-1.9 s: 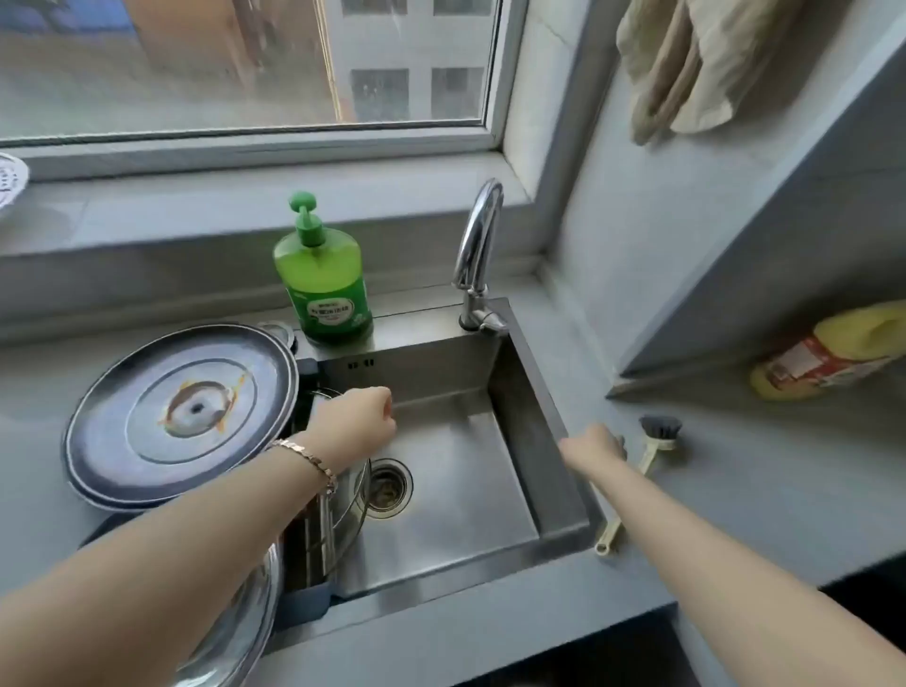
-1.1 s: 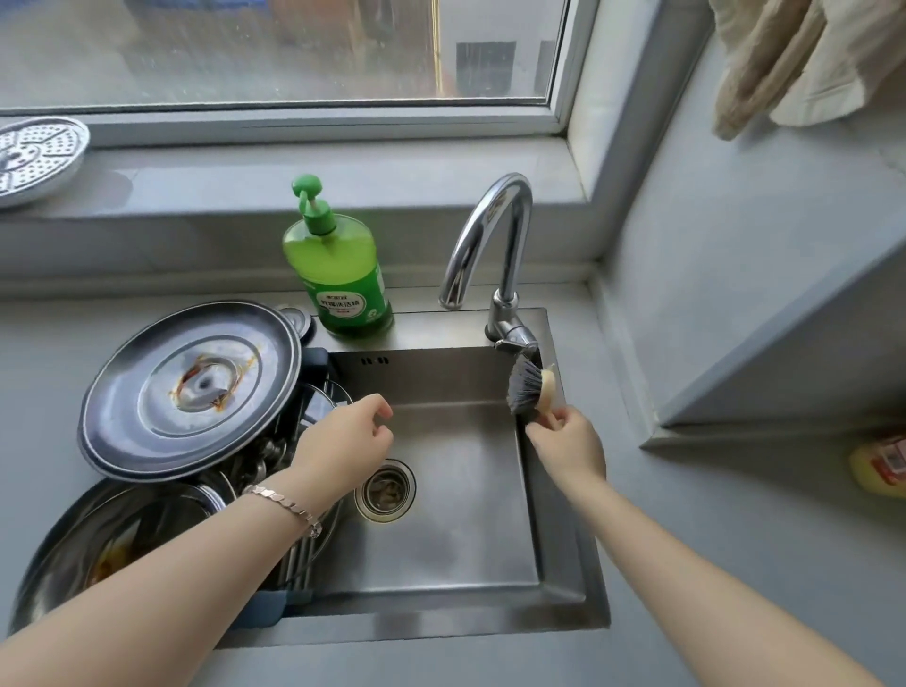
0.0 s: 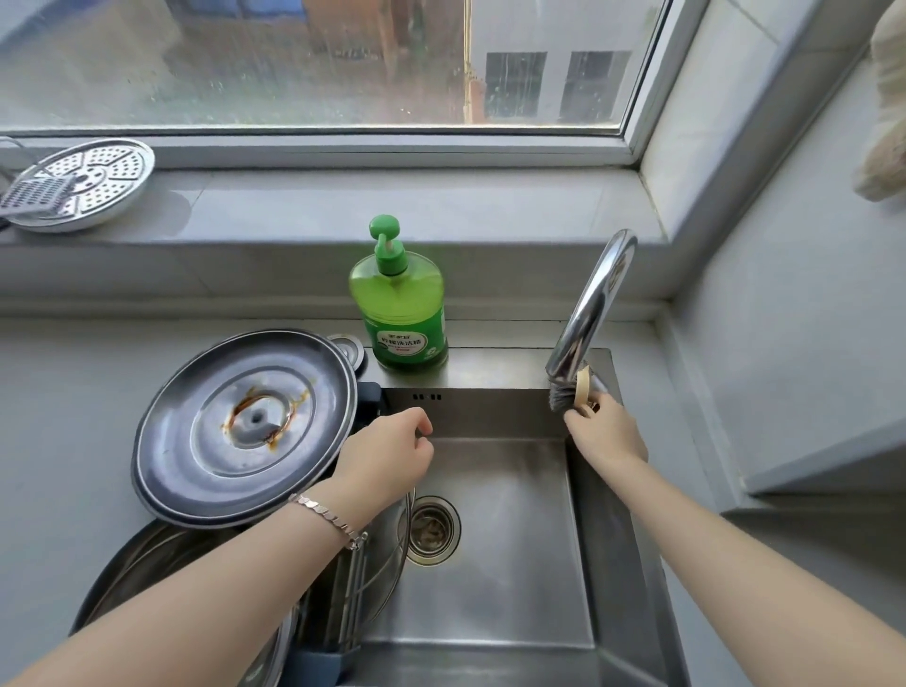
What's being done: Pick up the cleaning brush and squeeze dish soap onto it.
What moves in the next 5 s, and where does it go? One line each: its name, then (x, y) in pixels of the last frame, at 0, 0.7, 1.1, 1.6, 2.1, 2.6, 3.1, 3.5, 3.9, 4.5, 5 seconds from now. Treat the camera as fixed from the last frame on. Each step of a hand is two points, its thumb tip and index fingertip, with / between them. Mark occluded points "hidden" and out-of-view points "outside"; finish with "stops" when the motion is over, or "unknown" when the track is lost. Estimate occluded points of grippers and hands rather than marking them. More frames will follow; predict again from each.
cream dish brush with grey bristles: (580, 392) (534, 454) (570, 416) (533, 371) (569, 522) (481, 501) (401, 322) (395, 319) (401, 323) (406, 403) (402, 541)
glass pot lid with black knob: (191, 609) (191, 609) (191, 609) (191, 609) (191, 609) (191, 609) (191, 609) (191, 609) (191, 609) (191, 609) (175, 646)
chrome faucet handle: (597, 385) (585, 394) (585, 394) (574, 373) (585, 384) stops
left hand: (418, 431)/(429, 421) (395, 450)/(405, 439) (391, 442)/(402, 435) (387, 432)/(399, 426) (393, 454)/(405, 447) (361, 386)/(367, 345) (403, 202)/(411, 227) (417, 206)/(418, 244) (407, 200)/(419, 228) (332, 333)/(343, 318) (289, 625)/(279, 616)
right hand: (567, 405)/(569, 404) (535, 458)/(531, 436) (557, 418)/(569, 447) (532, 364)/(552, 413) (590, 537)/(588, 517) (490, 501)/(492, 533) (408, 290)/(388, 332) (404, 291)/(382, 333) (413, 297)/(392, 339) (416, 400)/(443, 446) (420, 534)/(449, 570)

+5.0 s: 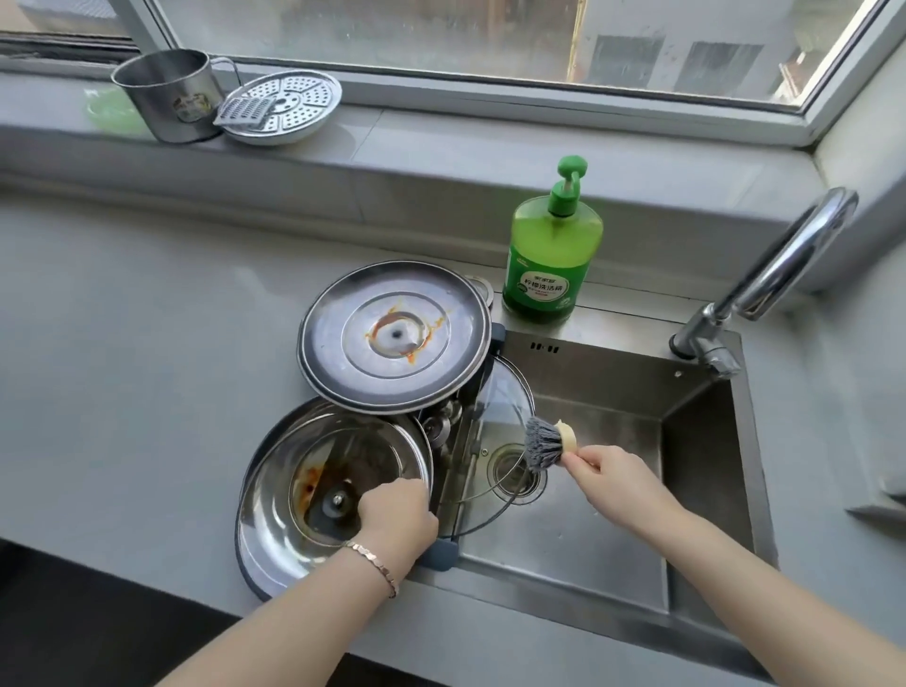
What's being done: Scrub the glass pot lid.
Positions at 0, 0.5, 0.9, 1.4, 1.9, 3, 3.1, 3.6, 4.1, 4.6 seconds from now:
cream dish brush with grey bristles: (562, 446) (570, 446) (654, 401) (666, 402) (651, 349) (613, 407) (616, 424) (602, 428) (595, 399) (650, 416)
glass pot lid with black knob: (337, 499) (343, 503) (550, 434) (642, 443) (621, 428) (600, 397) (594, 384) (592, 384) (589, 409) (579, 399)
left hand: (426, 506)/(414, 500) (402, 473)/(397, 469) (555, 371)/(544, 399) (612, 347)/(635, 392) (594, 344)/(598, 386) (546, 316)/(561, 358) (530, 311)/(548, 346) (535, 313)/(539, 354) (544, 342)/(561, 366) (514, 335)/(522, 348)
right hand: (563, 451)/(594, 484) (574, 458)/(570, 480) (664, 433)/(647, 396) (633, 415)/(658, 372) (634, 338)/(640, 312) (591, 426)/(601, 363) (591, 437)/(605, 369) (576, 447)/(582, 377) (581, 410)/(588, 346) (632, 412)/(646, 359)

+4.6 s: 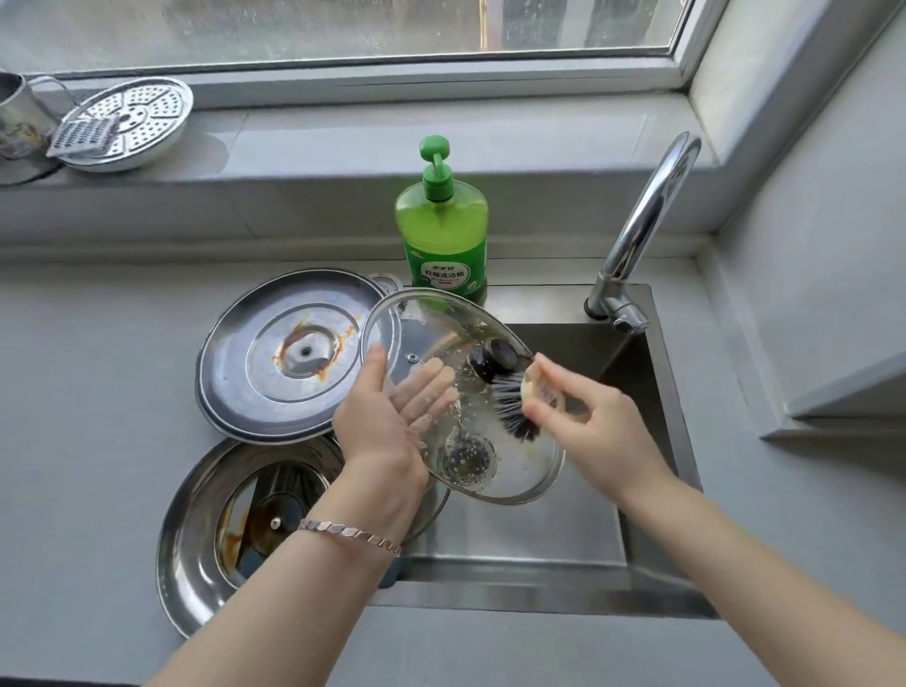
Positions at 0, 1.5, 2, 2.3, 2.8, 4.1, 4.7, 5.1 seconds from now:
cream dish brush with grey bristles: (535, 401) (537, 427) (591, 393) (592, 396) (556, 409) (575, 419) (581, 407) (615, 368)
glass pot lid with black knob: (464, 397) (465, 412) (490, 452) (511, 443) (466, 417) (497, 433) (503, 427) (455, 391)
left hand: (387, 343)/(402, 353) (398, 337)/(391, 351) (441, 347)/(443, 367) (471, 330)/(475, 359) (397, 356)/(446, 362) (450, 364)/(482, 381) (452, 361)/(489, 380) (407, 323)/(442, 342)
right hand: (517, 401)/(525, 343) (524, 434)/(527, 383) (516, 421)/(542, 401) (528, 407)/(545, 413) (538, 401)/(544, 362) (558, 401)/(555, 419) (569, 391)/(565, 407) (606, 354)/(616, 306)

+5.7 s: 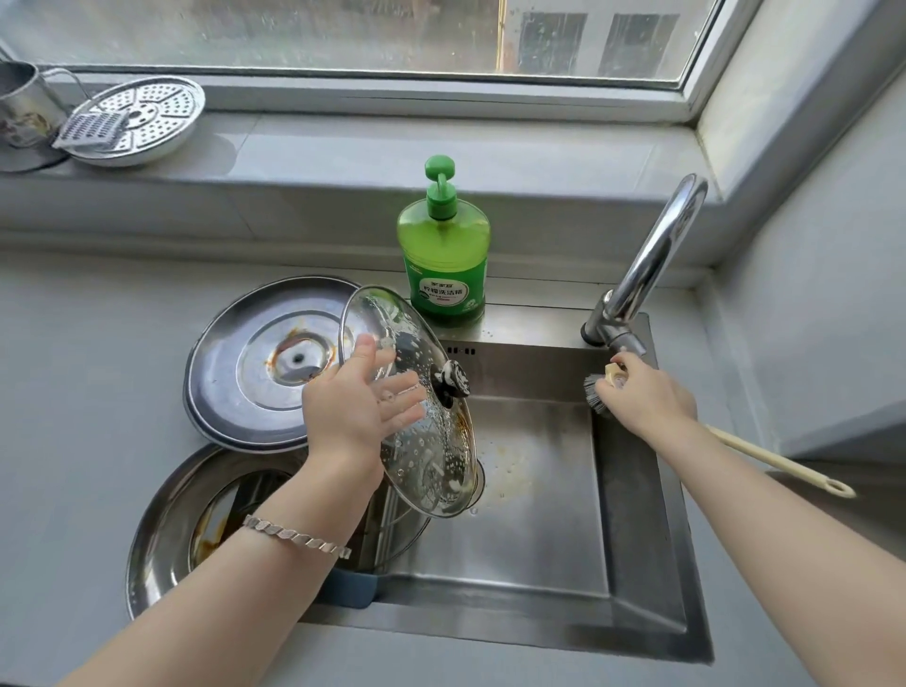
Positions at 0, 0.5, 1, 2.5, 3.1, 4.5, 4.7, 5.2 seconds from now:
cream dish brush with grey bristles: (613, 388) (576, 389) (602, 381) (544, 425) (534, 442) (589, 433) (572, 454) (564, 421)
glass pot lid with black knob: (411, 401) (407, 413) (420, 410) (447, 425) (418, 405) (472, 470) (468, 471) (478, 499)
left hand: (365, 331)/(395, 351) (358, 341)/(390, 360) (377, 337)/(407, 358) (352, 350)/(410, 382) (322, 352)/(385, 370) (382, 369)/(431, 420) (385, 369)/(432, 422) (419, 388)/(448, 440)
right hand: (607, 378)/(613, 357) (566, 376)/(556, 371) (600, 360)/(606, 381) (532, 411)/(529, 392) (523, 430)/(523, 408) (574, 426)/(576, 394) (557, 454)/(559, 409) (544, 426)/(545, 379)

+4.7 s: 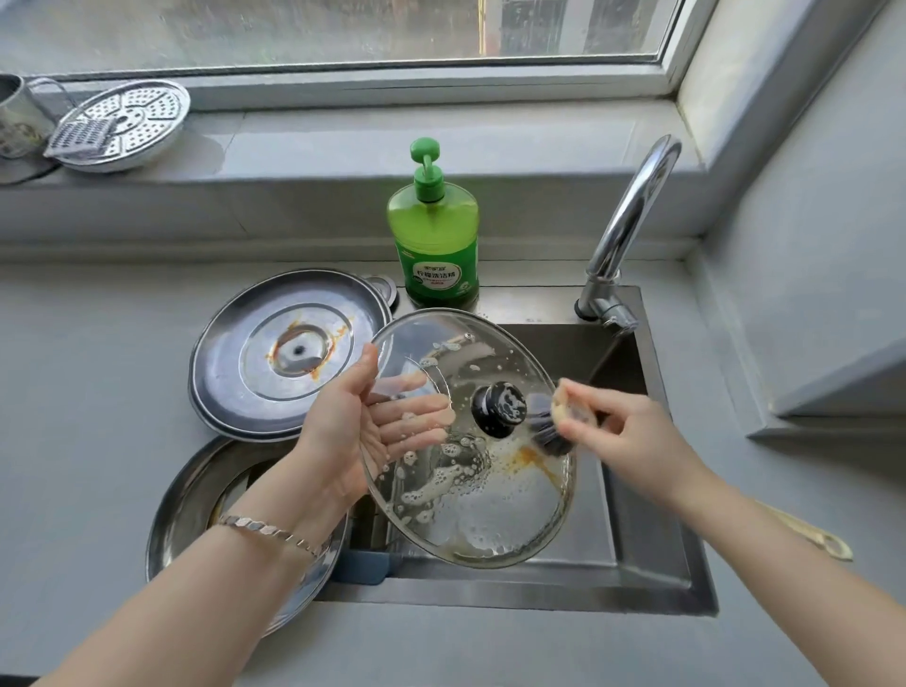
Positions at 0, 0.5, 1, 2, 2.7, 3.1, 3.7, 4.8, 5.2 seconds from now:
cream dish brush with grey bristles: (569, 418) (559, 386) (500, 352) (666, 448) (584, 426) (551, 376) (504, 401) (527, 393) (536, 422)
glass pot lid with black knob: (469, 436) (480, 462) (492, 469) (542, 418) (547, 469) (546, 469) (535, 462) (509, 448) (512, 440)
left hand: (383, 344)/(431, 392) (416, 360)/(447, 409) (411, 342)/(483, 411) (459, 393)/(434, 400) (493, 463)/(500, 391) (480, 475)/(490, 376) (474, 471)/(491, 380) (448, 476)/(446, 359) (462, 475)/(458, 360)
right hand: (554, 418)/(554, 376) (540, 390)/(539, 347) (466, 359)/(459, 305) (628, 391)/(633, 394) (527, 403)/(563, 367) (552, 396)/(550, 337) (525, 415)/(507, 349) (546, 413)/(523, 369) (552, 443)/(530, 398)

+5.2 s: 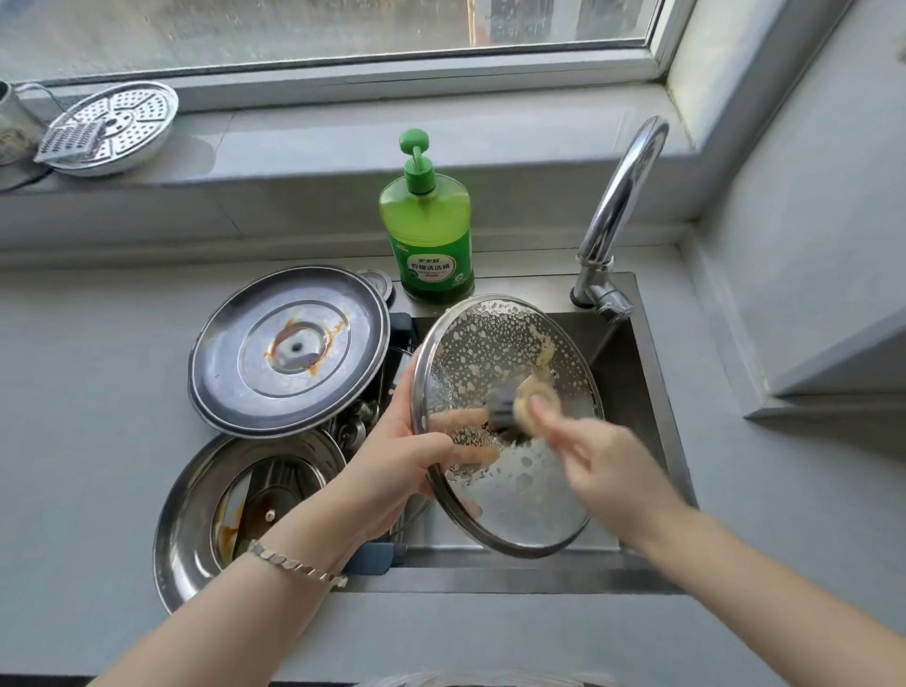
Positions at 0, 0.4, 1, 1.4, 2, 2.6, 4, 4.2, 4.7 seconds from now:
cream dish brush with grey bristles: (532, 408) (516, 412) (448, 395) (452, 454) (541, 427) (532, 429) (524, 349) (568, 313) (551, 328)
glass pot lid with black knob: (508, 425) (492, 414) (495, 401) (480, 396) (458, 387) (461, 381) (477, 426) (464, 396) (476, 413)
left hand: (460, 462)/(452, 348) (437, 464)/(417, 346) (424, 459)/(432, 343) (415, 456)/(413, 335) (413, 456)/(392, 334) (415, 442)/(392, 331) (439, 356)/(446, 370) (444, 345)/(443, 352) (463, 369)/(454, 375)
right hand: (549, 428)/(526, 384) (534, 434)/(500, 398) (480, 423)/(434, 389) (491, 476)/(439, 454) (563, 442)/(527, 411) (550, 444)/(515, 420) (544, 376)/(521, 330) (582, 350)/(569, 293) (558, 356)/(540, 317)

